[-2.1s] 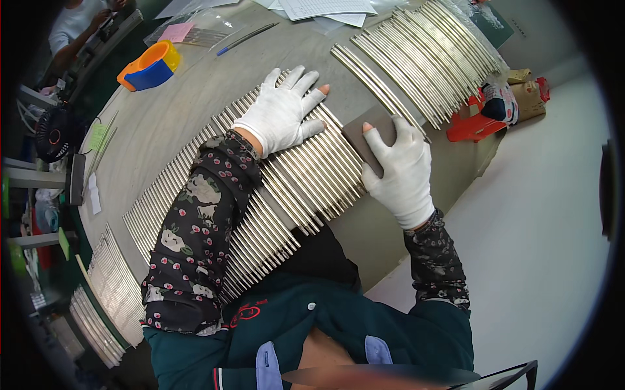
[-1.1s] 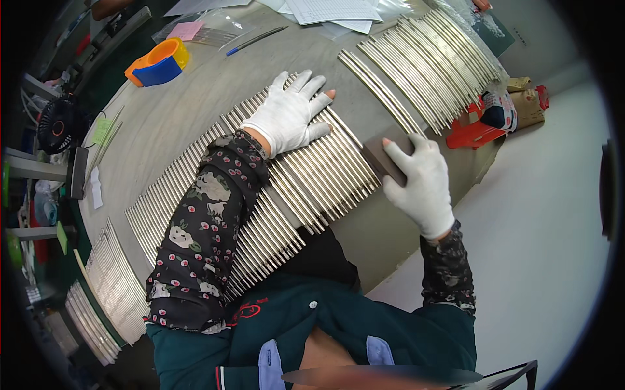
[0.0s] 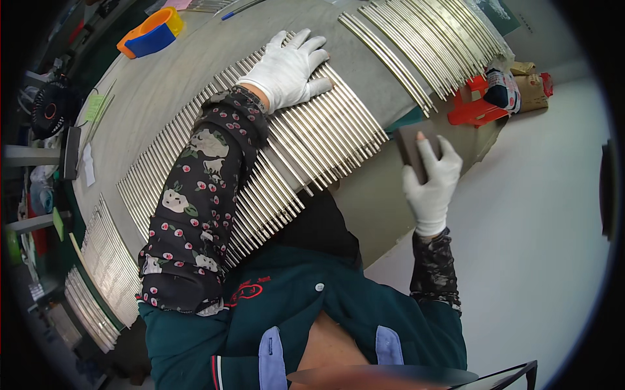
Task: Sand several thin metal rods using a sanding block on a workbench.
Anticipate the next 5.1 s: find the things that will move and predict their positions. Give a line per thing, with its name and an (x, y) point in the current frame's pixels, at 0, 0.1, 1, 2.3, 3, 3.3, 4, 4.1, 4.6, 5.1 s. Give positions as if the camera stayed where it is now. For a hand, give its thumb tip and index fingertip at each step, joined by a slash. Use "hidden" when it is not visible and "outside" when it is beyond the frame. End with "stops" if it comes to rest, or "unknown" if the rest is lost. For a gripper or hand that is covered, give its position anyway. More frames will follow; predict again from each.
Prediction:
brown sanding block: (421, 150) (400, 163) (402, 167) (362, 168) (351, 169) (339, 160) (302, 137) (305, 138) (301, 138) (314, 126)
row of thin metal rods: (308, 122) (307, 123) (282, 137) (248, 149) (231, 162) (230, 161) (242, 161) stops
left hand: (328, 84)/(321, 53) (328, 85)/(321, 55) (280, 164)/(294, 119) (207, 224)/(198, 179) (228, 210)/(219, 159) (205, 228)/(195, 183) (191, 166)/(177, 127) (193, 165)/(179, 126) (194, 169)/(184, 122) (191, 169)/(182, 119)
right hand: (409, 166)/(422, 132) (394, 183)/(403, 148) (392, 183)/(403, 149) (363, 193)/(360, 155) (353, 197)/(347, 157) (345, 185)/(334, 145) (303, 168)/(298, 117) (303, 168)/(300, 117) (300, 165)/(298, 116) (320, 150)/(313, 107)

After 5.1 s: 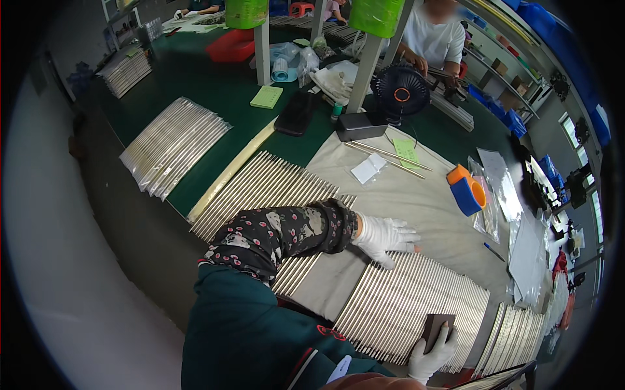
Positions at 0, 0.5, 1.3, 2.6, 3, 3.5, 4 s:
brown sanding block: (437, 332) (435, 333) (361, 357) (433, 377) (391, 362) (405, 376) (397, 369)
left hand: (387, 272)/(418, 248) (385, 305)/(416, 289) (389, 291)/(418, 283) (392, 288)/(420, 280) (392, 289)/(420, 280) (406, 298)/(435, 281) unknown
right hand: (423, 343)/(449, 326) (418, 343)/(445, 326) (365, 370)/(396, 354) (420, 378)/(442, 373) (372, 369)/(401, 356) (386, 380)/(417, 371) (375, 375)/(408, 363)

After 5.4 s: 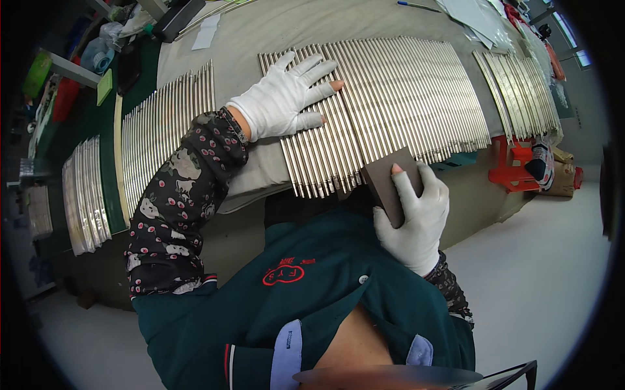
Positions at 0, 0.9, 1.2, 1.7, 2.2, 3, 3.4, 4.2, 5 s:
brown sanding block: (394, 184) (407, 191) (381, 195) (365, 152) (370, 172) (400, 179) (386, 171) (371, 166) (353, 128)
left hand: (320, 119)/(337, 81) (323, 120)/(340, 81) (336, 99)/(333, 55) unknown
right hand: (382, 210)/(394, 169) (392, 215)/(409, 173) (370, 222)/(380, 180) (357, 178)/(368, 134) (360, 197)/(371, 153) (385, 206)/(403, 162) (363, 203)/(391, 152) (355, 198)/(375, 145) (345, 155)/(352, 113)

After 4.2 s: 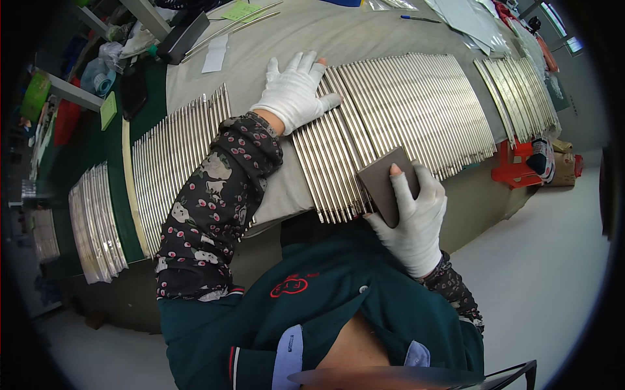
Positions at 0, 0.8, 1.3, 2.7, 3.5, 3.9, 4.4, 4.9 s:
brown sanding block: (390, 184) (371, 149) (401, 181) (380, 185) (387, 199) (384, 199) (381, 193) (391, 207)
left hand: (337, 94)/(317, 57) (337, 102)/(319, 63) (336, 102)/(317, 62) (344, 117)/(331, 71) (346, 115)/(330, 68) (339, 115)/(325, 71) stops
right hand: (374, 215)/(394, 166) (363, 175)/(369, 134) (389, 207)/(400, 165) (371, 211)/(380, 169) (379, 226)/(384, 185) (377, 224)/(383, 183) (375, 219)/(380, 178) (382, 235)/(387, 194)

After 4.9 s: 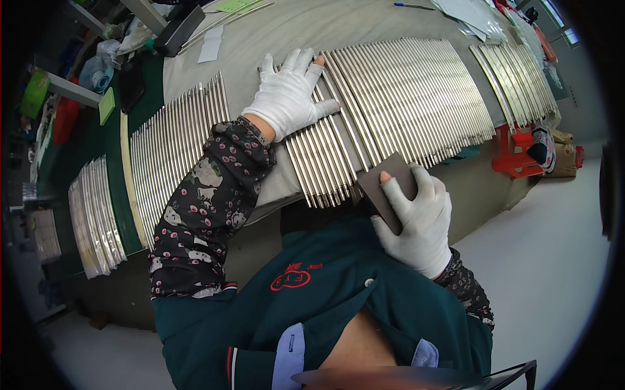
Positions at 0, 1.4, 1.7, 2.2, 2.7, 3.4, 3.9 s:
brown sanding block: (389, 190) (419, 201) (410, 207) (417, 182) (399, 155) (425, 201) (436, 200)
left hand: (336, 105)/(316, 57) (356, 98)/(340, 53) stops
right hand: (381, 219)/(384, 175) (410, 229)/(418, 188) (401, 234)/(410, 196) (404, 208)/(416, 168) (391, 179)/(400, 138) (413, 226)/(426, 190) (423, 224)/(437, 188)

